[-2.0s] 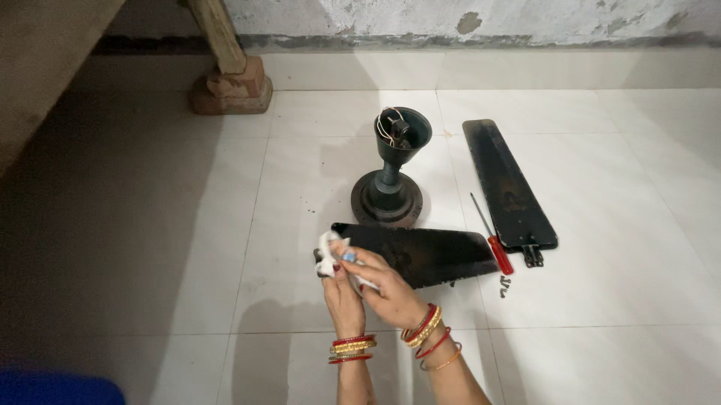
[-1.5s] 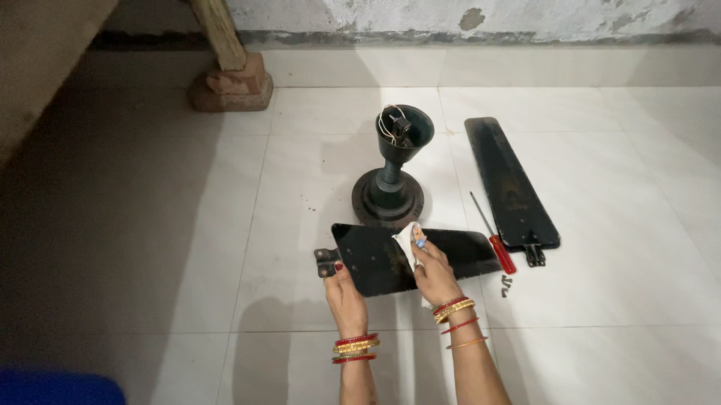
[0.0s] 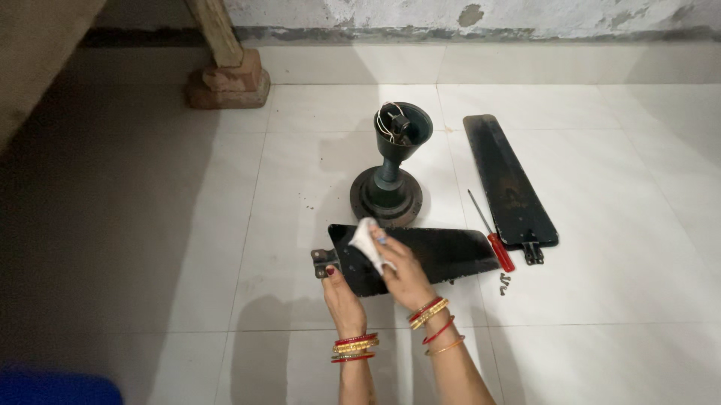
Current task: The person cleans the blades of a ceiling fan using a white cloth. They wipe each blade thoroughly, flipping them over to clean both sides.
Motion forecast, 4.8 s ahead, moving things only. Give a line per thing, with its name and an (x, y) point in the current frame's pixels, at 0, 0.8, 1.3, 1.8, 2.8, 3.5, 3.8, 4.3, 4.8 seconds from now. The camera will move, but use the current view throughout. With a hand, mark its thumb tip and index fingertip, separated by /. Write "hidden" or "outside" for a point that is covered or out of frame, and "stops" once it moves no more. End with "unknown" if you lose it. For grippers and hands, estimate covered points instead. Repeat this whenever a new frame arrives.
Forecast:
white cloth: (365, 241) (363, 238) (330, 245) (391, 235) (365, 241) (391, 237) (332, 248) (391, 236) (346, 225)
left hand: (328, 269)/(329, 256) (335, 267)/(336, 255) (337, 267)/(338, 249) (338, 266)/(336, 253) (338, 267)/(337, 253) (344, 267)/(345, 255) (342, 268)/(345, 253) (343, 266)/(346, 256) (329, 276)/(338, 253)
right hand: (388, 269)/(372, 238) (384, 265)/(369, 235) (369, 276)/(344, 250) (407, 261)/(397, 235) (386, 267)/(370, 241) (406, 262)/(395, 238) (368, 276)/(347, 251) (408, 262)/(395, 234) (371, 246)/(348, 219)

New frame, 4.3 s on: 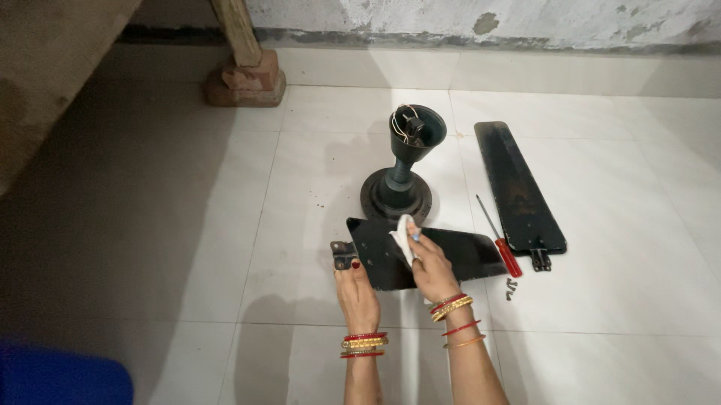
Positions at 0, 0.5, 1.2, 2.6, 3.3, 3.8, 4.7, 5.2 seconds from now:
white cloth: (402, 236) (359, 223) (414, 291) (409, 235) (373, 239) (404, 240) (355, 246) (421, 232)
left hand: (354, 262)/(357, 253) (340, 271)/(349, 250) (332, 280)/(350, 267) (344, 265)/(343, 254) (345, 265)/(341, 251) (353, 262)/(352, 251) (348, 266)/(347, 250) (357, 268)/(356, 254)
right hand: (417, 263)/(406, 235) (382, 245)/(361, 217) (426, 288)/(415, 287) (420, 247)/(417, 228) (390, 264)/(379, 234) (410, 255)/(408, 231) (374, 274)/(363, 249) (424, 245)/(421, 225)

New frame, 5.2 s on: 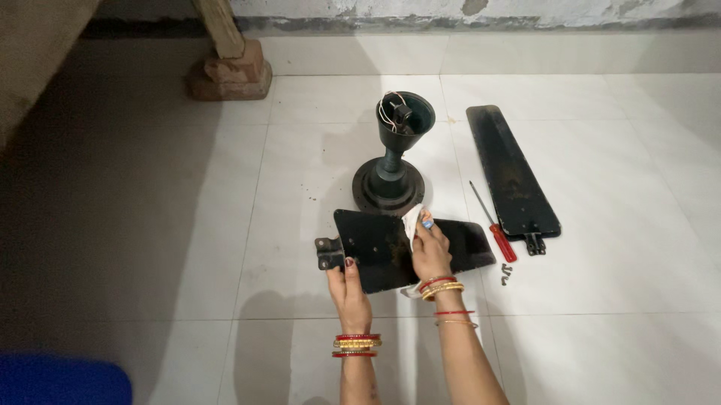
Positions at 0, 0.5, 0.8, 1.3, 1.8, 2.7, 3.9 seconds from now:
white cloth: (413, 224) (360, 219) (343, 224) (342, 222) (349, 278) (337, 274) (368, 227)
left hand: (349, 264)/(348, 250) (349, 264)/(343, 243) (355, 263)/(351, 245) (354, 262)/(349, 245) (313, 284)/(335, 246) (301, 285)/(325, 247) (328, 266)/(331, 237)
right hand: (417, 236)/(413, 217) (375, 239)/(362, 215) (374, 254)/(351, 229) (372, 245)/(347, 218) (378, 281)/(360, 282) (355, 273)/(333, 268) (380, 248)/(373, 219)

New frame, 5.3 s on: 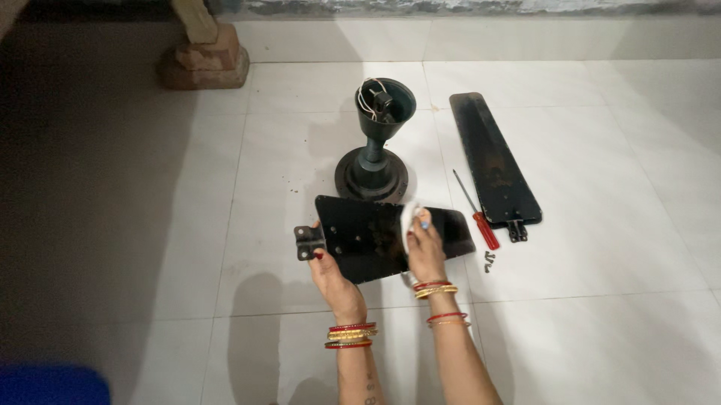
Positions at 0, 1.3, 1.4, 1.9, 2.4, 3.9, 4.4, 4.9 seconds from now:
white cloth: (410, 223) (365, 213) (334, 221) (400, 215) (321, 221) (390, 217) (368, 212) (353, 222)
left hand: (317, 252)/(320, 222) (309, 252)/(308, 236) (308, 254)/(314, 245) (322, 249)/(317, 236) (329, 247)/(324, 232) (332, 244)/(319, 226) (338, 245)/(327, 226) (332, 246)/(325, 226)
right hand: (410, 234)/(414, 216) (369, 235)/(370, 205) (349, 249)/(342, 218) (403, 231)/(403, 207) (345, 249)/(332, 221) (398, 239)/(394, 211) (382, 232)/(372, 206) (372, 246)/(362, 219)

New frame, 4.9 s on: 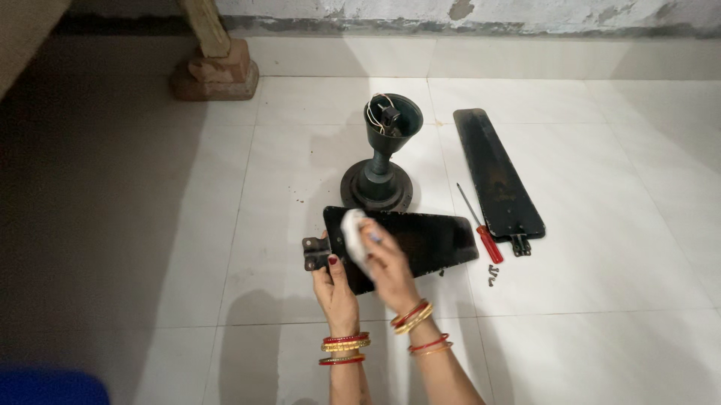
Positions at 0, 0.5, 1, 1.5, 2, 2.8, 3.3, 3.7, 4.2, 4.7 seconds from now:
white cloth: (354, 234) (400, 225) (335, 227) (380, 222) (404, 221) (359, 256) (350, 276) (391, 262) (345, 276) (383, 261)
left hand: (333, 258)/(326, 237) (337, 258)/(326, 234) (335, 255)/(341, 255) (340, 259)/(330, 232) (338, 262)/(331, 234) (323, 271)/(329, 242) (295, 291)/(333, 255) (294, 292)/(319, 254) (292, 287)/(329, 268) (302, 290)/(321, 265)
right hand: (373, 258)/(363, 232) (404, 243)/(403, 219) (360, 251)/(348, 221) (385, 245)/(382, 212) (407, 236)/(408, 212) (373, 261)/(363, 268) (358, 279)/(358, 289) (392, 272)/(397, 276) (348, 286)/(360, 295) (383, 268)/(387, 272)

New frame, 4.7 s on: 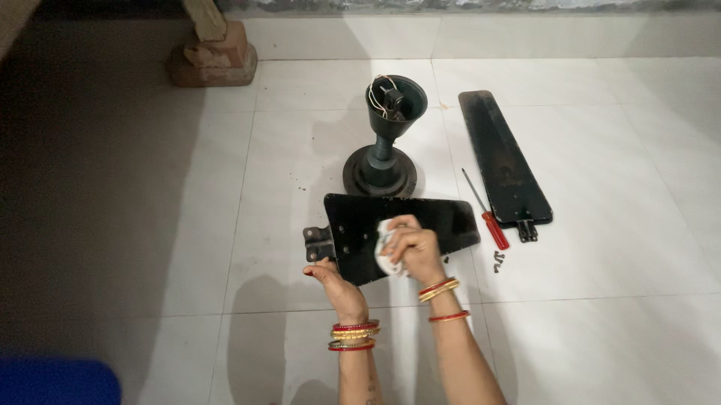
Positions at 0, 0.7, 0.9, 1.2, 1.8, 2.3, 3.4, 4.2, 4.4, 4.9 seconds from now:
black fan blade: (391, 233) (397, 234) (401, 234) (394, 234) (400, 231) (400, 233) (394, 230) (394, 210) (390, 204) (386, 223)
white cloth: (388, 249) (402, 230) (337, 217) (398, 207) (322, 233) (421, 214) (342, 230) (426, 217) (424, 212) (431, 216)
left hand: (307, 277)/(325, 253) (314, 273)/(335, 248) (314, 265)/(342, 246) (322, 266)/(331, 238) (323, 268)/(335, 232) (330, 262)/(337, 228) (309, 253)/(319, 236) (388, 231)/(368, 215) (410, 236)/(381, 218) (413, 244)/(412, 237)
right hand: (387, 256)/(392, 259) (412, 237)/(400, 226) (368, 239)/(349, 210) (413, 222)/(403, 193) (354, 250)/(329, 235) (425, 235)/(427, 209) (367, 258)/(355, 231) (433, 236)/(428, 214) (429, 233)/(427, 209) (439, 238)/(438, 215)

